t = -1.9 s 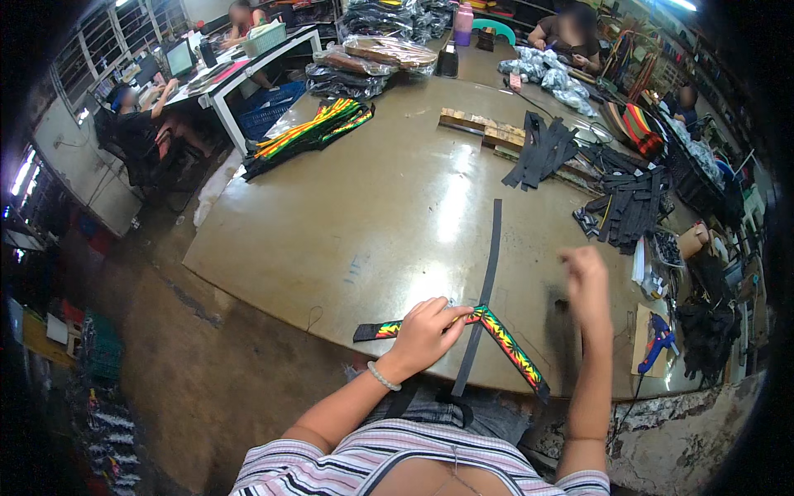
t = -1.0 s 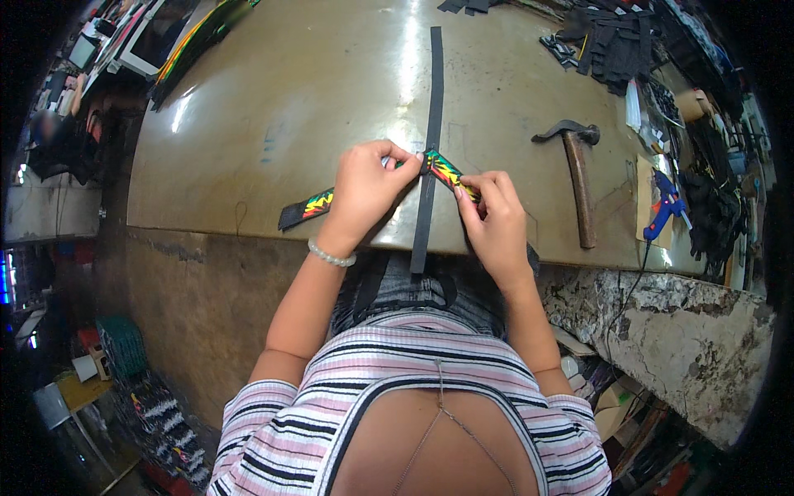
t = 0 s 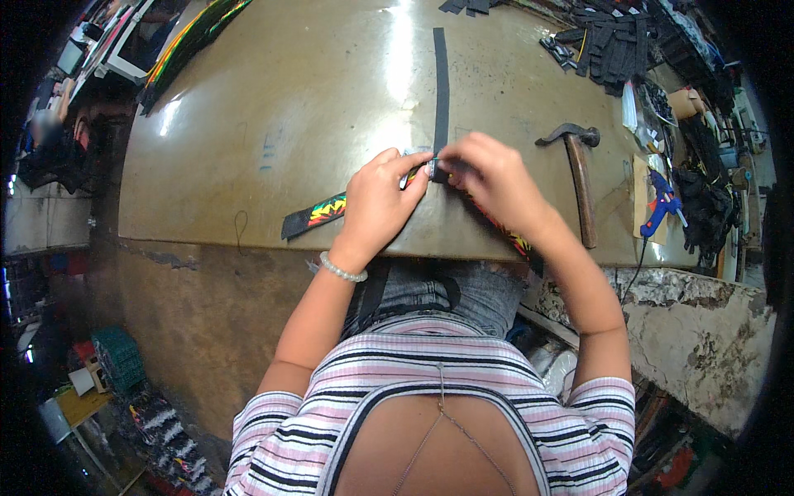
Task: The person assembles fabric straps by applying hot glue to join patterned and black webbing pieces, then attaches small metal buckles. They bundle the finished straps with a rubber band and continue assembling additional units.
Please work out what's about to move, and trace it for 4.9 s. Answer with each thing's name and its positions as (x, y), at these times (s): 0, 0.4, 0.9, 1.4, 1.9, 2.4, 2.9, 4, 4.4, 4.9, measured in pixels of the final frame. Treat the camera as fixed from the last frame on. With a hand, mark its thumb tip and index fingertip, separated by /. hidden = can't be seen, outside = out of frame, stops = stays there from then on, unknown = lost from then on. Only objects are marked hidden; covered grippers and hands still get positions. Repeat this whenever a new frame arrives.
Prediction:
patterned V-shaped strap with black webbing strip: (439, 170) (441, 168) (444, 169) (436, 168) (438, 171) (449, 175) (451, 173) (459, 176) (445, 173) (450, 177)
hammer with wooden handle: (578, 174) (578, 174) (578, 174) (578, 174) (578, 174) (483, 182) (549, 160) (588, 161) stops
left hand: (427, 173)/(426, 157) (428, 174)/(426, 160) (439, 178)/(440, 156) (425, 174)/(428, 157) (419, 174)/(420, 153) (417, 183)/(414, 172) (427, 190)/(416, 176) (442, 173)/(429, 166) (438, 168)/(437, 146) (435, 175)/(456, 156)
right hand: (452, 171)/(444, 157) (441, 150)/(442, 146) (453, 136)/(473, 138) (464, 205)/(441, 173) (493, 184)/(490, 149) (481, 196)/(494, 192) (547, 179)/(556, 175) (477, 161)/(471, 110) (460, 177)/(459, 160) (462, 217)/(455, 205)

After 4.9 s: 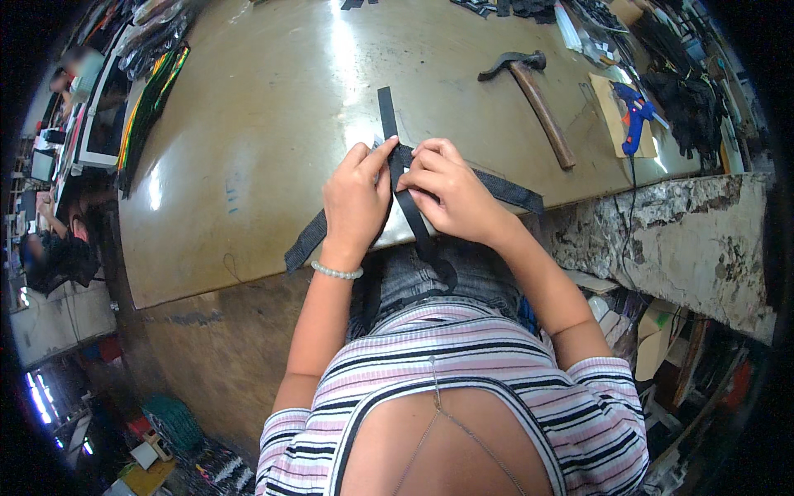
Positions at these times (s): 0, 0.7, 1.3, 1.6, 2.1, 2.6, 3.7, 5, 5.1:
patterned V-shaped strap with black webbing strip: (399, 161) (381, 159) (391, 152) stops
blue hot glue gun: (636, 114) (638, 106) (455, 110) (441, 110) (471, 154) (628, 101) (629, 111) stops
small white printed label: hidden hidden hidden hidden hidden (378, 170) (433, 204) (395, 154) (393, 153)
left hand: (383, 165)/(396, 140) (369, 164)/(367, 140) (369, 174)/(366, 167) (370, 174)/(367, 166) (360, 173)/(358, 146) (387, 184)/(345, 134) (418, 207)/(417, 194) (380, 154)/(359, 156) (380, 154)/(361, 155)
right hand: (419, 196)/(408, 186) (627, 101)/(642, 109) (444, 131)/(461, 90) (435, 134)/(449, 94) (486, 175)/(480, 135) (611, 123)/(608, 127) (450, 206)/(434, 193) (395, 154)/(414, 156) (394, 155)/(414, 156)

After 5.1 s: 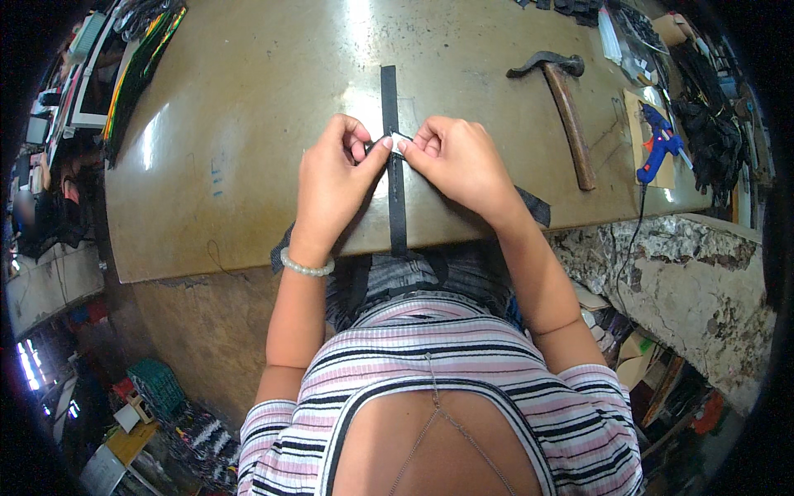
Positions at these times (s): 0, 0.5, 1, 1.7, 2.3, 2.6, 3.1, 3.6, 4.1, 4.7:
patterned V-shaped strap with black webbing strip: (393, 144) (394, 150) (388, 148) (385, 157) (358, 177) (371, 171) (382, 167) outside hidden hidden
hammer with wooden handle: (566, 109) (566, 109) (566, 109) (566, 109) (426, 194) (436, 163) (531, 117) stops
small white printed label: (399, 143) (397, 141) (408, 148) (408, 168) (408, 168) (408, 168) (388, 169) hidden hidden hidden
bundle of black-backed patterned straps: (573, 9) (573, 9) (573, 9) (573, 9) (573, 9) (573, 9) (573, 9) (573, 9) outside outside
left hand: (384, 143)/(363, 141) (385, 168)/(379, 153) (382, 149)/(372, 134) (397, 166)/(395, 146) (325, 156)/(331, 132) (355, 156)/(348, 139) (370, 171)/(369, 158) (401, 239)/(412, 226) (409, 257)/(412, 236) (405, 265)/(415, 245)
right hand: (400, 147)/(423, 149) (402, 147)/(422, 150) (407, 160)/(415, 144) (484, 48)/(493, 23) (444, 213)/(471, 197) (442, 192)/(470, 192) (414, 199)/(424, 169) outside outside outside

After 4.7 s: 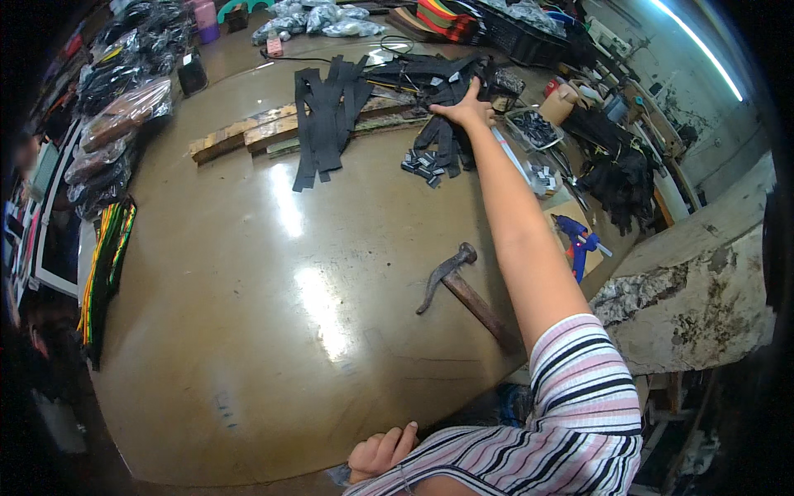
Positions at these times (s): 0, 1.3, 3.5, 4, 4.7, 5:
bundle of black-backed patterned straps: (449, 93) (492, 29) (249, 328) stops
yellow plastic tying string: hidden hidden hidden (253, 440) (278, 433) outside
left hand: (409, 439)/(412, 425) (410, 429)/(414, 417) (231, 408)/(224, 411) (233, 440)/(231, 435) (280, 448)/(282, 445) outside
right hand: (430, 107)/(479, 78) (478, 12)/outside (334, 449)/(322, 450) (333, 448)/(319, 449) (333, 454)/(320, 455) (332, 466)/(317, 460)

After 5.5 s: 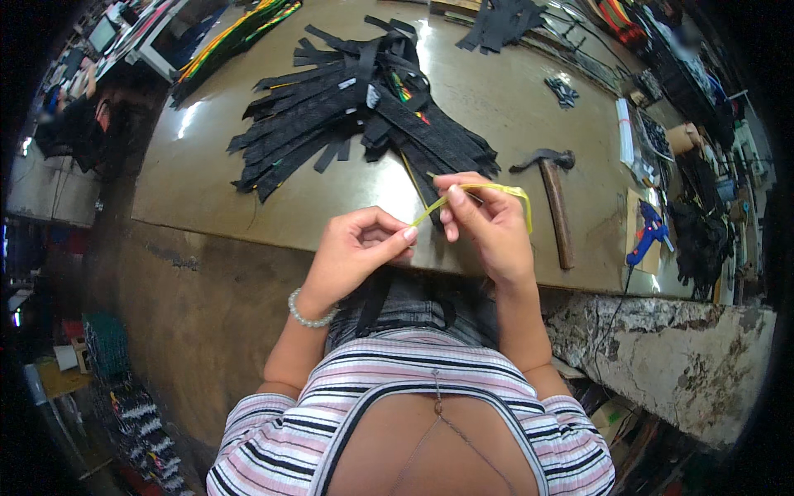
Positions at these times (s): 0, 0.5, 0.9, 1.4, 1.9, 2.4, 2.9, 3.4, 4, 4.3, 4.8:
yellow plastic tying string: (453, 192) (438, 220) (429, 208) (426, 215) (431, 198) (551, 220) (439, 252) (375, 305) (434, 283) hidden hidden
yellow plastic string strand: hidden hidden hidden hidden hidden (172, 125) (284, 233) (311, 299) (299, 313) (236, 271) (195, 244)
left hand: (407, 235)/(406, 233) (432, 233)/(430, 224) (424, 224)/(422, 218) (418, 223)/(414, 218) (311, 188)/(330, 186) (243, 205)/(239, 194) (364, 272)/(368, 266) (281, 265)/(284, 261) (291, 312)/(294, 291) (195, 266)/(200, 272) (172, 238)/(173, 244)
right hand: (452, 189)/(437, 180) (429, 198)/(436, 197) (436, 210)/(423, 205) (431, 223)/(426, 212) (516, 199)/(504, 197) (621, 228)/(604, 207) (431, 281)/(429, 286) (383, 319)/(377, 312) (334, 314)/(334, 320) (347, 284)/(347, 288) (340, 267)/(337, 263)

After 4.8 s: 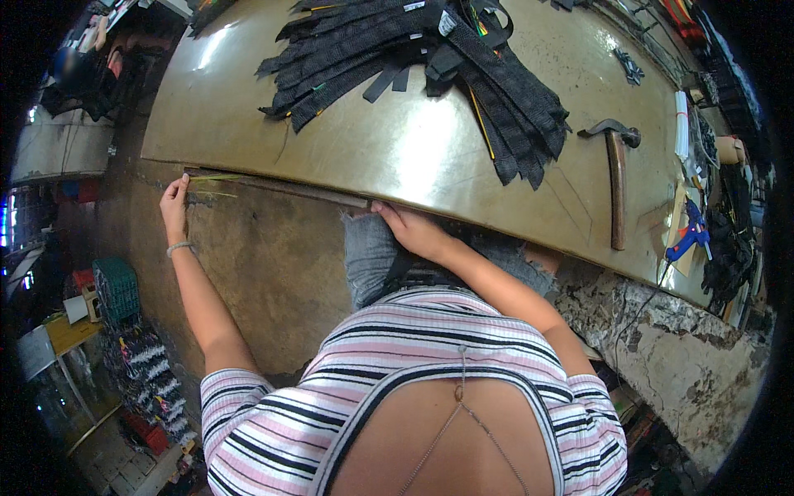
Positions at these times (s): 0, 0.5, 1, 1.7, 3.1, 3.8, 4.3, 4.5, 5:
bundle of black-backed patterned straps: (440, 50) (440, 50) (440, 50) (440, 50) (430, 60) outside outside outside outside
yellow plastic tying string: hidden hidden hidden (421, 277) (534, 66) (563, 24) outside (486, 33) hidden
yellow plastic string strand: (211, 181) (197, 176) (249, 211) hidden hidden hidden hidden hidden hidden
left hand: (185, 175)/(187, 181) (178, 165)/(182, 175) (209, 182)/(217, 181) (416, 228)/(417, 212) (424, 74)/(453, 56) outside unknown
right hand: (376, 211)/(372, 205) (386, 207)/(378, 194) (384, 202)/(380, 184) (402, 244)/(385, 222) (572, 80)/(570, 78) (595, 78)/(586, 70) (391, 116)/(385, 97) (481, 46)/(463, 45) (424, 191)/(413, 156)

